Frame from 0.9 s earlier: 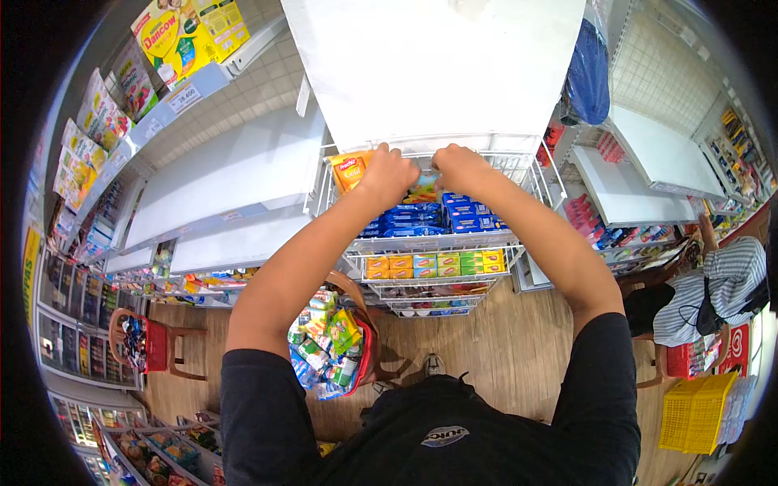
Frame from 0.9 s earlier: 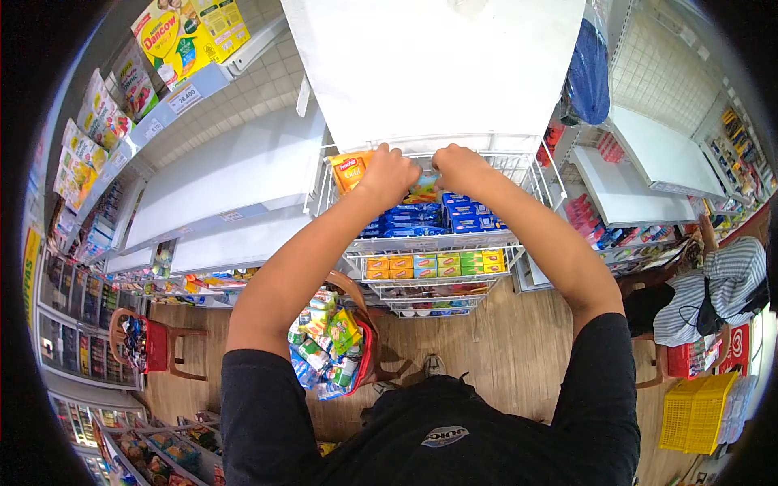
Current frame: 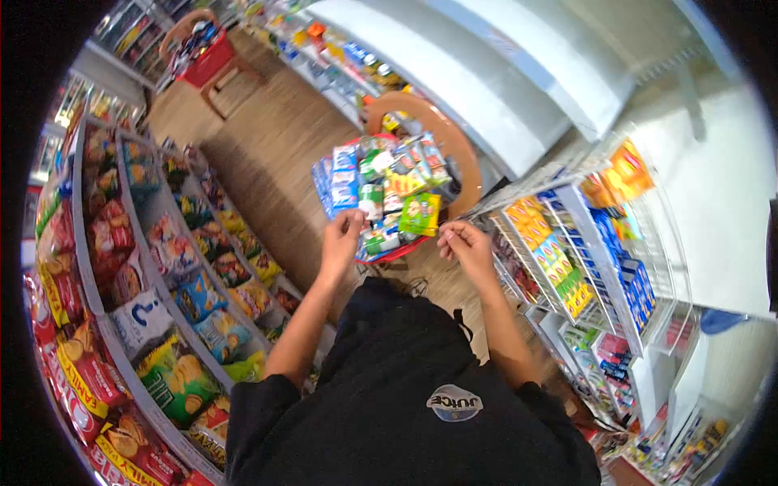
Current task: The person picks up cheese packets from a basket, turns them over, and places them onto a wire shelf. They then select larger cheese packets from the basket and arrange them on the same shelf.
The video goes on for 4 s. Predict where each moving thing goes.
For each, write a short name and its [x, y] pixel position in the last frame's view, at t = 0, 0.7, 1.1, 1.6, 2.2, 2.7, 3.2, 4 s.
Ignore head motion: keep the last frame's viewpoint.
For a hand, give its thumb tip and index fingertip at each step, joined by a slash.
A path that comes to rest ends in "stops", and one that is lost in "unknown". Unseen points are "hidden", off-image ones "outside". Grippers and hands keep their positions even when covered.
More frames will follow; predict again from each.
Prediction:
yellow-green Prochiz cheddar packet: [407, 177] [408, 180] [411, 183] [406, 187] [385, 218] [384, 214] [436, 208] [646, 224]
left hand: [360, 211]/[364, 215] [388, 174]/[383, 160] [395, 169]/[389, 155] [379, 160]/[378, 158] [342, 202]/[360, 205] [345, 195]/[361, 197] [425, 180]/[433, 166] [656, 235]/[671, 225]
right hand: [448, 230]/[442, 228] [413, 182]/[414, 182] [418, 181]/[414, 186] [415, 180]/[417, 178] [401, 173]/[391, 184] [405, 178]/[403, 171] [477, 213]/[502, 192] [676, 270]/[688, 256]

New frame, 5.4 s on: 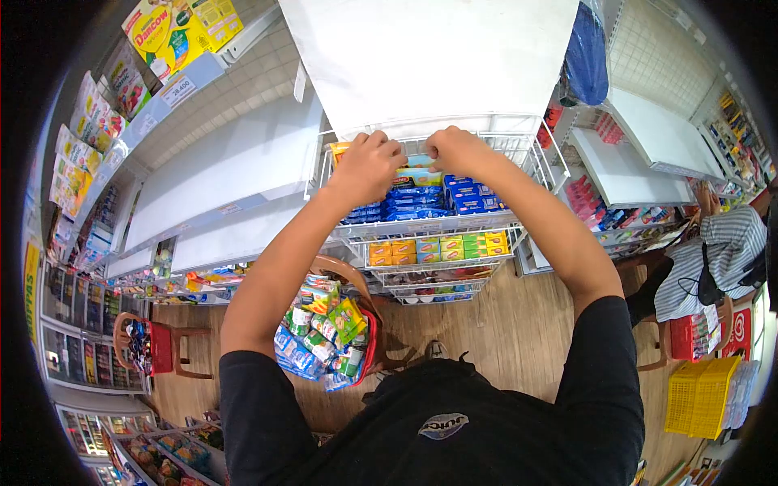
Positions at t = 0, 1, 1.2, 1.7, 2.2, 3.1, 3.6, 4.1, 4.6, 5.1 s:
orange Prochiz Gold cheese packet: [340, 153] [357, 156] [357, 158] [354, 153] [366, 151] [384, 137] [384, 135] [378, 144] [356, 162] [360, 160]
left hand: [390, 170]/[399, 160] [346, 156]/[360, 131] [348, 161]/[363, 137] [343, 152]/[354, 127] [351, 150]/[357, 130] [362, 179]/[359, 173] [365, 187]/[361, 177] [345, 182]/[341, 172] [331, 157]/[340, 142] [336, 153]/[341, 141]
right hand: [434, 170]/[439, 155] [389, 174]/[393, 164] [389, 170]/[391, 156] [381, 175]/[390, 156] [372, 163]/[381, 148] [398, 144]/[407, 131] [398, 142]/[407, 128] [394, 147]/[399, 131] [372, 166]/[378, 151] [380, 162]/[391, 149]

